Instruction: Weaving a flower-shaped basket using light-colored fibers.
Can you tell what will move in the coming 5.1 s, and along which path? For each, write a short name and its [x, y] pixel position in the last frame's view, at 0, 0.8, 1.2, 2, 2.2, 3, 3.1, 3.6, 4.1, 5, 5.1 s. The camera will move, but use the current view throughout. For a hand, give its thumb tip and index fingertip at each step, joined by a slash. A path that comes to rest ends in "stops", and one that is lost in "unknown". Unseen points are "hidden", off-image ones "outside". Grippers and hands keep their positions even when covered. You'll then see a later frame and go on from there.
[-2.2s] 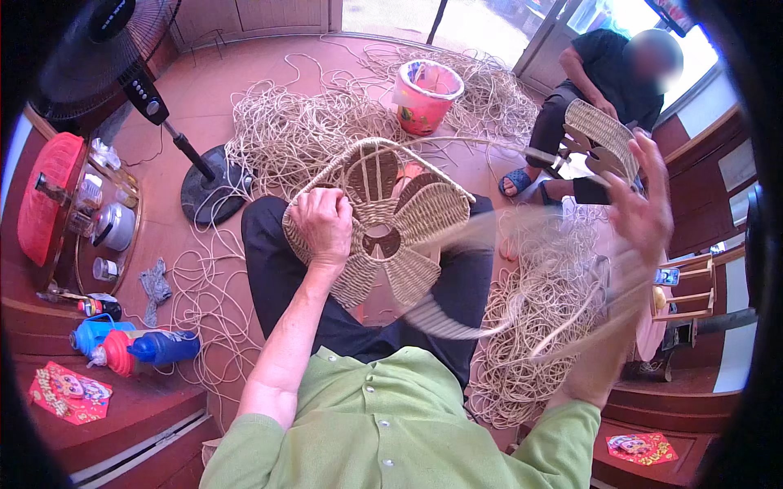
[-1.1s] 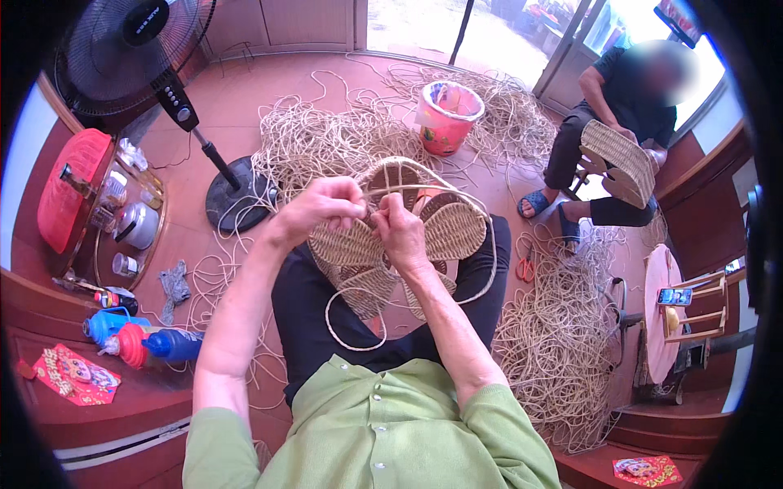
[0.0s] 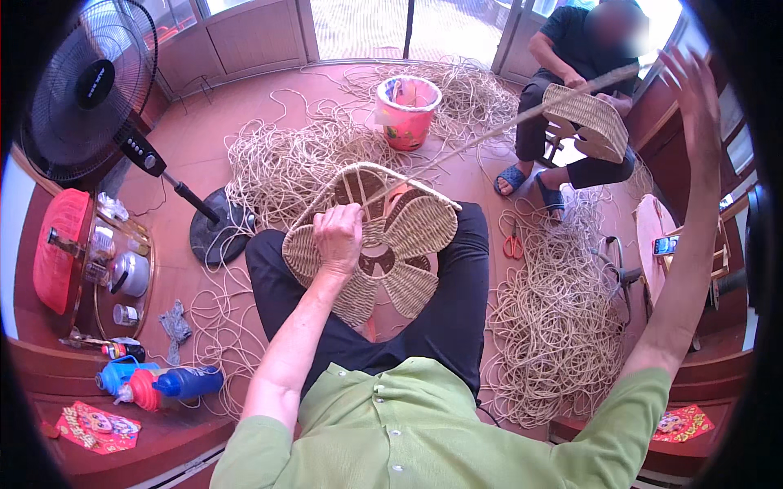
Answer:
long light-colored fiber strand: [514, 122] [431, 158] [413, 146] [475, 264] [418, 234] [388, 210] [387, 212] [377, 210] [370, 212] [372, 206] [365, 201]
left hand: [368, 212]/[366, 208] [357, 208]/[357, 202] [357, 226]/[359, 221] [341, 241]/[341, 220] [340, 233]/[339, 212] [383, 213]/[376, 211] [386, 212]/[375, 206] [386, 210]/[369, 200] [377, 218]/[376, 215] [372, 211]/[370, 206] [373, 215]/[370, 210]
right hand: [699, 89]/[686, 69] [372, 203]/[372, 196] [371, 210]/[376, 203] [598, 296]/[609, 285] [455, 263]/[463, 235] [402, 206]/[404, 209] [396, 209]/[397, 213] [385, 204]/[382, 214] [377, 206]/[387, 212] [369, 205]/[381, 217] [371, 203]/[382, 212]

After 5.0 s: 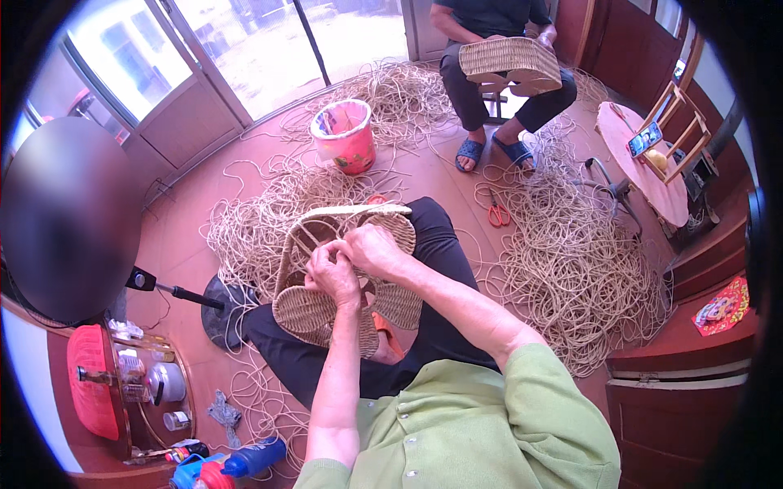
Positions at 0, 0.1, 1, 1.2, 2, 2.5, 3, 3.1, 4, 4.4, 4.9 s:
long light-colored fiber strand: [341, 242] [333, 241] [494, 185] [430, 226] [398, 230] [465, 189] [386, 229] [387, 228] [273, 270] [295, 247] [305, 284]
left hand: [343, 246]/[340, 243] [346, 250]/[341, 246] [353, 245]/[349, 243] [353, 245]/[348, 252] [355, 247]/[352, 252] [358, 242]/[355, 248] [352, 244]/[344, 253] [353, 244]/[345, 253] [222, 292]/[229, 289] [318, 264]/[313, 249] [283, 300]/[283, 285]
right hand: [337, 243]/[353, 248] [337, 241]/[352, 244] [627, 177]/[609, 169] [519, 208]/[521, 181] [425, 244]/[429, 236] [561, 116]/[563, 108] [374, 259]/[370, 248] [372, 259]/[369, 247] [339, 257]/[340, 249] [331, 258]/[336, 256] [370, 265]/[364, 260]

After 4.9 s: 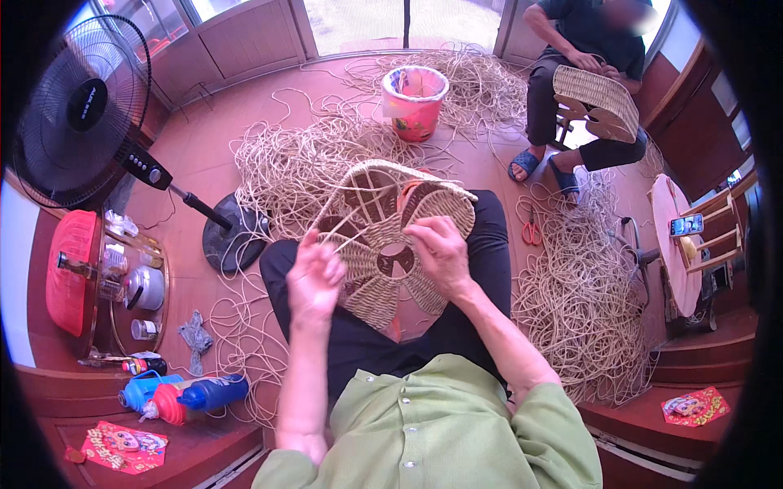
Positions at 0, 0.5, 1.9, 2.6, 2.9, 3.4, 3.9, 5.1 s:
long light-colored fiber strand: [339, 235] [264, 274] [302, 261] [295, 256] [288, 247] [298, 235] [315, 231] [427, 142]
left hand: [311, 244]/[314, 228] [166, 306]/[165, 307] [368, 234]/[356, 218] [355, 249]/[351, 220] [352, 252]/[338, 227] [364, 229]/[346, 209] [362, 244]/[343, 215] [338, 217]/[329, 208]
right hand: [415, 237]/[411, 230] [418, 235]/[413, 219] [368, 225]/[367, 224] [359, 222]/[359, 233] [367, 217]/[365, 219] [355, 212]/[356, 199] [408, 205]/[414, 204] [460, 243]/[464, 239]

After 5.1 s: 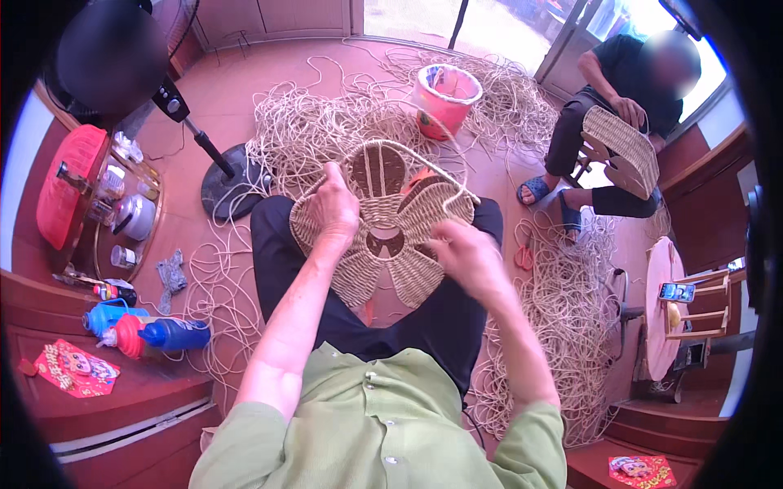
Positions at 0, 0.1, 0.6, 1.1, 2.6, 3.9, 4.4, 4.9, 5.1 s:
long light-colored fiber strand: [447, 137] [422, 129] [387, 148] [286, 225] [381, 165] [455, 227] [460, 197] [233, 257] [483, 201]
left hand: [340, 188]/[334, 178] [345, 184]/[333, 169] [347, 159]/[341, 140] [118, 285]/[120, 288] [351, 166]/[350, 155] [397, 192]/[386, 188] [393, 189]/[389, 185] [29, 316]/[41, 226] [106, 216]/[130, 147]
right hand: [453, 243]/[458, 240] [371, 204]/[371, 193] [351, 200]/[361, 192] [378, 199]/[381, 189] [411, 177]/[416, 174] [424, 222]/[420, 213] [401, 202]/[389, 199] [370, 218]/[381, 213] [549, 216]/[536, 217]

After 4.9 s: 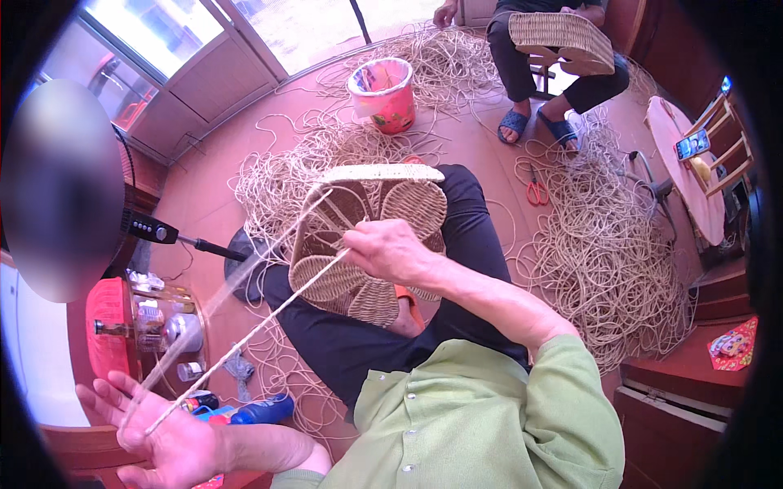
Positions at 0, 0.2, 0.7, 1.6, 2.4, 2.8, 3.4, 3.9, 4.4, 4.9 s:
long light-colored fiber strand: [245, 340] [441, 178] [508, 196] [528, 218] [400, 190] [387, 225] [270, 233] [318, 240] [300, 276] [330, 321]
left hand: [115, 443]/[99, 380] [140, 353]/[133, 298] [367, 216]/[360, 214] [370, 207]/[365, 208] [366, 209]/[354, 203] [330, 231]/[330, 244] [213, 240]/[211, 236] [343, 213]/[336, 205] [303, 285]/[300, 264] [381, 361]/[378, 315]
right hand: [353, 248]/[360, 238] [511, 155]/[501, 162] [641, 152]/[625, 183] [747, 264]/[728, 296] [387, 223]/[372, 203] [450, 207]/[446, 202] [347, 212]/[349, 208] [361, 227]/[361, 224] [402, 231]/[396, 225] [342, 277]/[343, 268]

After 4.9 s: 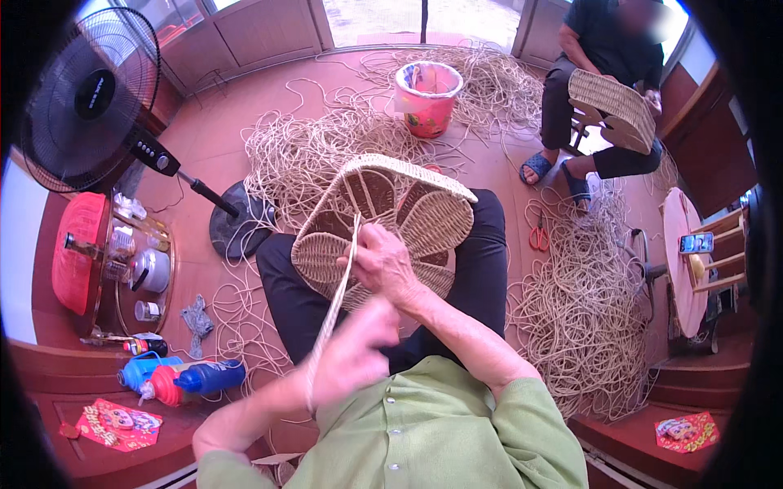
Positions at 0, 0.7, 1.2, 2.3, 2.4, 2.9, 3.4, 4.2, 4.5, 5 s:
long light-colored fiber strand: [334, 306] [274, 336] [306, 233] [298, 239] [296, 241] [490, 233] [452, 203] [268, 242] [478, 214] [415, 166]
left hand: [377, 360]/[384, 313] [296, 249]/[311, 233] [217, 248]/[201, 230] [352, 227]/[347, 209] [352, 232]/[345, 213] [371, 229]/[366, 219] [337, 206]/[335, 199] [161, 285]/[167, 280] [304, 257]/[301, 244] [364, 203]/[363, 204]
right hand: [351, 263]/[354, 254] [296, 487]/[282, 468] [404, 226]/[397, 204] [354, 213]/[357, 217] [356, 212]/[359, 218] [661, 281]/[642, 260] [389, 216]/[380, 203] [412, 193]/[411, 196] [566, 194]/[560, 189] [477, 118]/[475, 106]

